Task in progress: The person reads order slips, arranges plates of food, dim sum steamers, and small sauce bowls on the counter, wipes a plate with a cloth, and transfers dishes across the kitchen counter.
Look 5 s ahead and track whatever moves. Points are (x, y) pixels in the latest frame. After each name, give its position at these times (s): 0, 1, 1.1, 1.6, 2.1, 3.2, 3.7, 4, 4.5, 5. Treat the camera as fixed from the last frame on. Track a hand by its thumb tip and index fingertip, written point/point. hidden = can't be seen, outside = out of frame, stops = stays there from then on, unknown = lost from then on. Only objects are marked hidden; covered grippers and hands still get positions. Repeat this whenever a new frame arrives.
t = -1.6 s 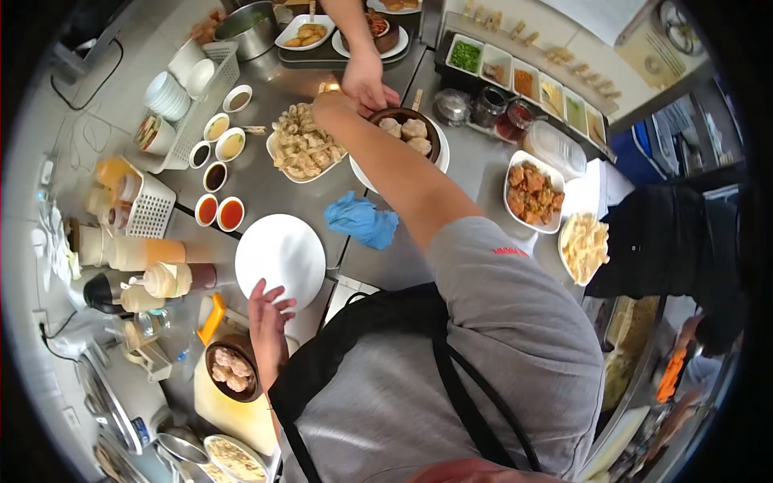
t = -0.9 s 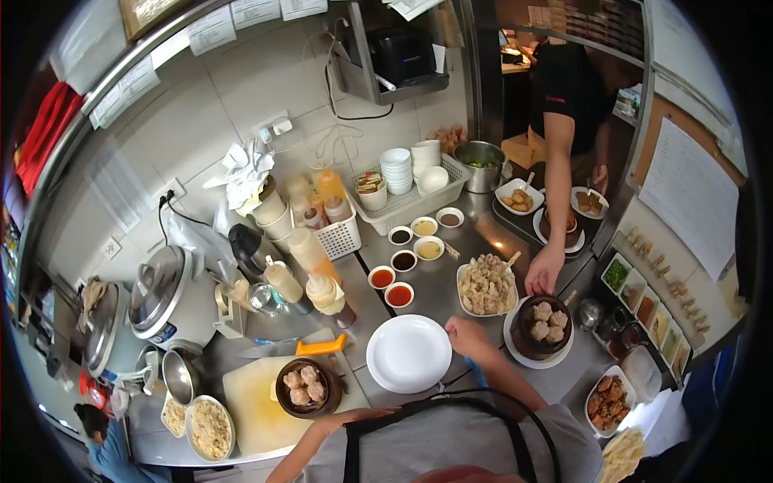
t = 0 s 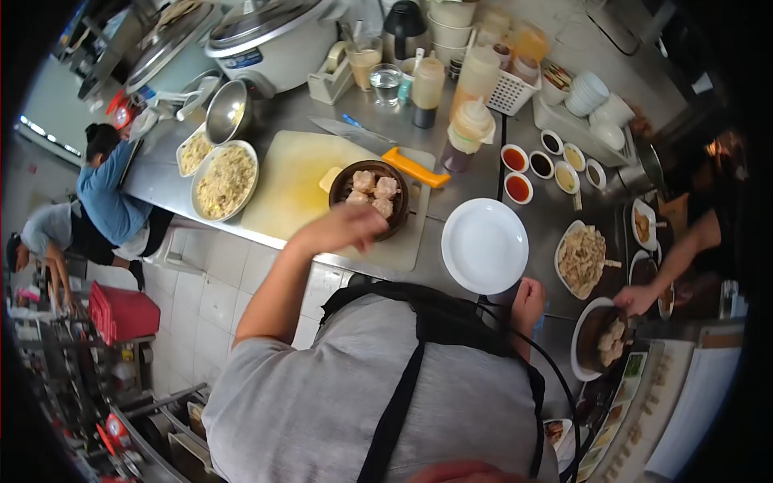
bamboo steamer of dumplings: (368, 198) (487, 247) (489, 246) (507, 270) (539, 347) (542, 355) stops
round white plate: (484, 245) (484, 245) (484, 245) (501, 268) (534, 341) (535, 348) stops
blue cloth: (536, 321) (524, 305) (529, 312) (536, 346) (512, 394) stops
squeeze bottle with plastic-wrapped top: (466, 135) (466, 135) (466, 135) (466, 135) (466, 135) (542, 280) (567, 290) (560, 302) (563, 271) (460, 120)
left hand: (380, 228)/(378, 229) (468, 226)/(460, 216) (473, 225)/(464, 211) (509, 238)/(503, 229) (547, 322)/(541, 301) (536, 299)/(572, 303) (573, 316)/(587, 324) (558, 328)/(580, 340) (565, 298)/(586, 262) (483, 130)/(460, 98)
right hand: (526, 282)/(525, 282) (524, 315)/(538, 302) (530, 322)/(543, 310) (537, 359)/(552, 349) (515, 401)/(531, 395) stops

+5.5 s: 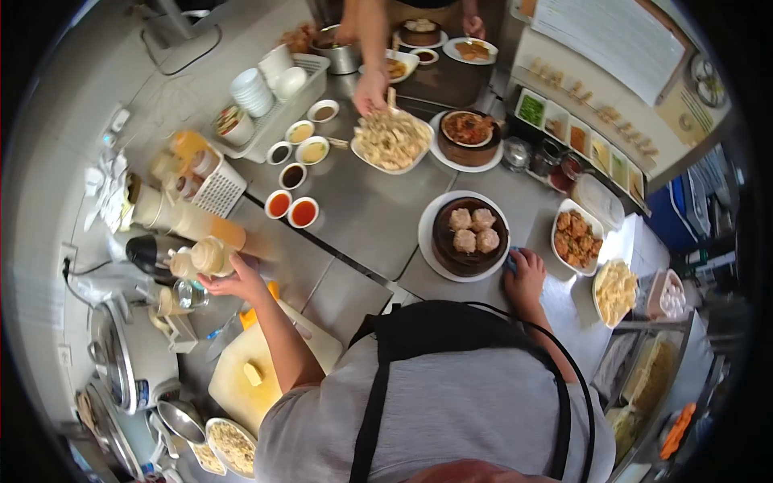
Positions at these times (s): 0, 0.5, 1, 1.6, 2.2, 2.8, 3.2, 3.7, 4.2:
blue cloth: (512, 260) (531, 285) stops
wooden clothespin: hidden hidden hidden hidden hidden hidden hidden (646, 141) (523, 206)
left hand: (231, 257)/(200, 272) (424, 231)/(416, 219) (458, 249)/(439, 222) (462, 261)/(445, 220) (459, 259)/(431, 214) (460, 257)/(435, 214) (446, 245)/(424, 216) (433, 236)/(431, 223) (438, 241)/(419, 226)
right hand: (512, 270)/(514, 252) (510, 242)/(514, 229) (521, 242)/(519, 232) (521, 239)/(519, 230) (521, 241)/(519, 231) (529, 252)/(532, 239) (631, 167)/(630, 162) (649, 138)/(652, 137) (530, 188)/(534, 188)

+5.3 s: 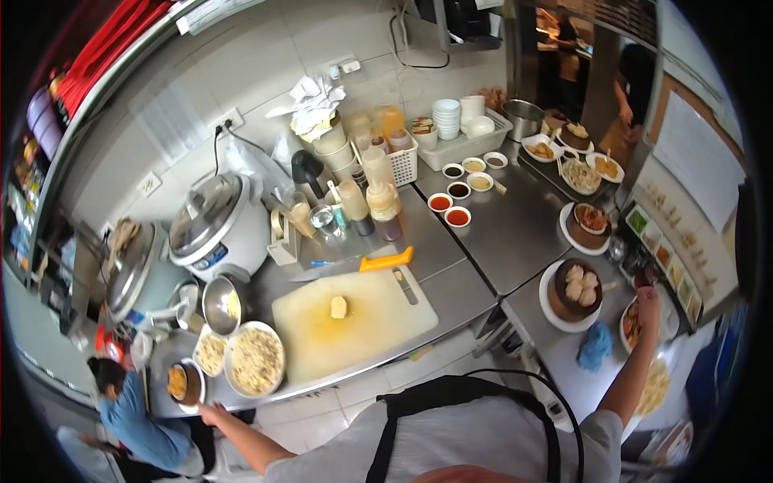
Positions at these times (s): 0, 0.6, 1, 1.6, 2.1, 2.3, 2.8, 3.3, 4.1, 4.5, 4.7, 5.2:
bamboo steamer of yellow rolls: (182, 383) (181, 381) (179, 378) (165, 395) (242, 348) (334, 301) (483, 251) (513, 247) (546, 212) (600, 201) stops
round white plate: (191, 388) (188, 385) (186, 383) (174, 397) (260, 353) (349, 306) (483, 262) (508, 258) (515, 258) stops
left hand: (197, 397)/(202, 401) (191, 395)/(194, 394) (190, 391)/(192, 389) (179, 394)/(179, 390) (250, 386)/(247, 375) (330, 347)/(324, 331) (458, 279)/(456, 262) (486, 261)/(485, 258) (521, 239)/(520, 192) (581, 217)/(582, 180) (579, 219)/(582, 185) (579, 217)/(576, 187)
right hand: (640, 289)/(639, 293) (617, 309)/(618, 311) (613, 317)/(616, 320) (616, 299)/(617, 302) (641, 277)/(643, 276) (644, 270)/(646, 267) (628, 267)/(630, 262) (557, 249)/(556, 238) (567, 239)/(561, 206) (615, 225)/(616, 198) stops

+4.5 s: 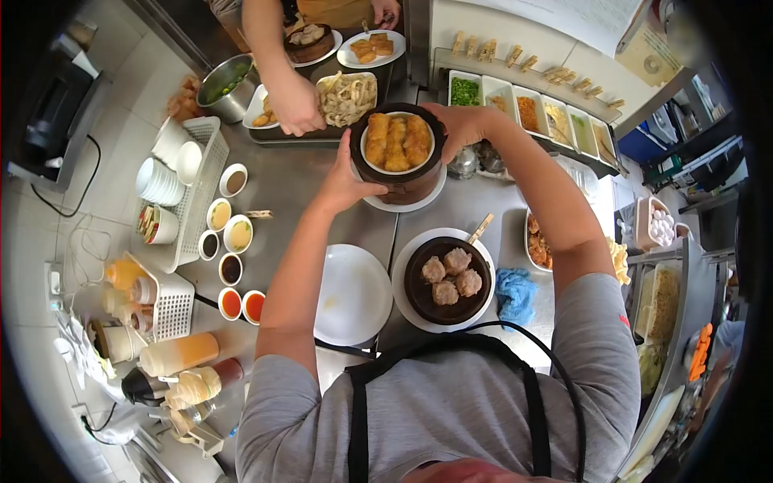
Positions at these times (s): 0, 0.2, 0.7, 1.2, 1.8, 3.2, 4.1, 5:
bamboo steamer of yellow rolls: (397, 145) (396, 145) (396, 144) (401, 144) (404, 142) (384, 159) stops
left hand: (383, 190)/(347, 129) (383, 187)/(352, 131) (381, 187)/(346, 139) (377, 182)/(358, 145) (383, 178)/(364, 141) (339, 156)/(351, 160) unknown
right hand: (446, 162)/(419, 107) (446, 162)/(418, 109) (442, 159)/(421, 112) (435, 131)/(423, 117) (431, 127)/(425, 116) (431, 160)/(431, 161) (494, 164)/(485, 157) (486, 185)/(481, 166)

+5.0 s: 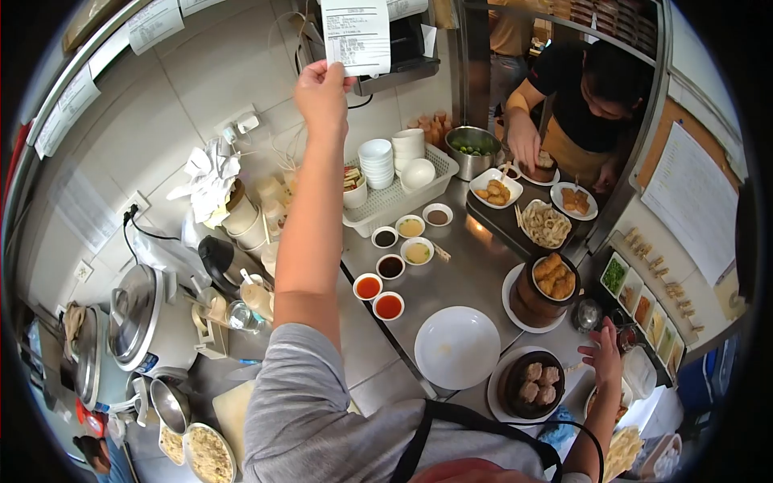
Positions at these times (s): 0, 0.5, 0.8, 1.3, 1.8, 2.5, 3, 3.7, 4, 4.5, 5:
white paper order slip: (356, 35) (404, 98) (414, 146) (366, 216) (279, 235) (192, 319) (186, 313) (228, 304) (240, 308) stops
squeeze bottle of dark sauce: hidden (258, 299) (258, 299) (258, 299) (258, 299) (256, 299) (333, 279) (464, 260) (464, 247) (465, 242) (468, 254)
left hand: (337, 62)/(334, 61) (385, 125)/(381, 124) (396, 172)/(393, 171) (352, 240)/(350, 239) (274, 267)/(271, 266) (187, 339)/(188, 332) (186, 338)/(186, 331) (222, 328)/(216, 325) (232, 325)/(227, 322) stops
right hand: (607, 327)/(606, 318) (603, 335)/(606, 324) (586, 320)/(578, 320) (439, 284)/(451, 258) (350, 298)/(361, 267) (259, 319)/(272, 290) (349, 309)/(351, 258) (460, 266)/(453, 248) (456, 250)/(452, 239) (456, 244)/(453, 235) (467, 260)/(458, 239)

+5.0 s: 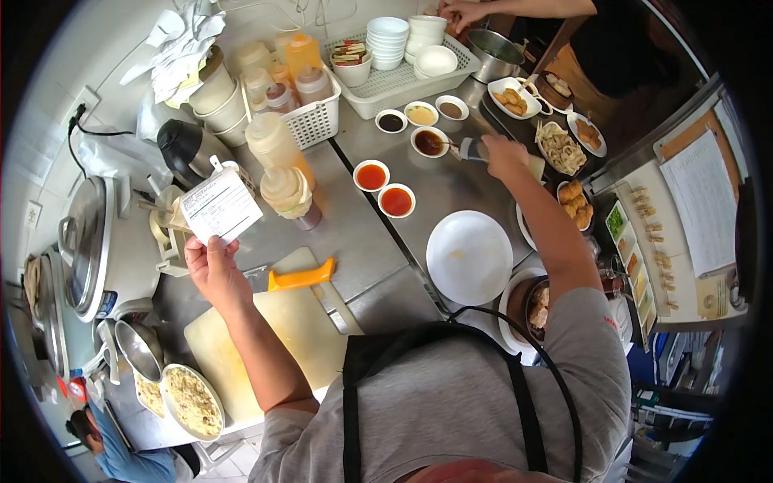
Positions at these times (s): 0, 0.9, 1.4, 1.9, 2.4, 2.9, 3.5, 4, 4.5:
white paper order slip: (220, 208) (195, 242) (284, 240) (353, 266) (356, 259) (357, 259) (359, 257) (234, 184) (160, 51)
squeeze bottle of dark sauce: (499, 157) (314, 156) (314, 166) stops
left hand: (210, 238)/(204, 237) (202, 272)/(196, 271) (281, 270)/(275, 268) (347, 291)/(334, 273) (361, 302)/(359, 284) (359, 301)/(358, 284) (359, 289)/(346, 263) (227, 185)/(239, 174) (159, 23)/(156, 27)
right hand: (494, 163)/(486, 138) (310, 186)/(314, 150) (329, 254)/(333, 236) (370, 260)/(372, 249) (377, 257)/(375, 249) (394, 257)/(387, 255) (391, 284)/(381, 271) (390, 314)/(379, 289) (388, 320)/(376, 294)

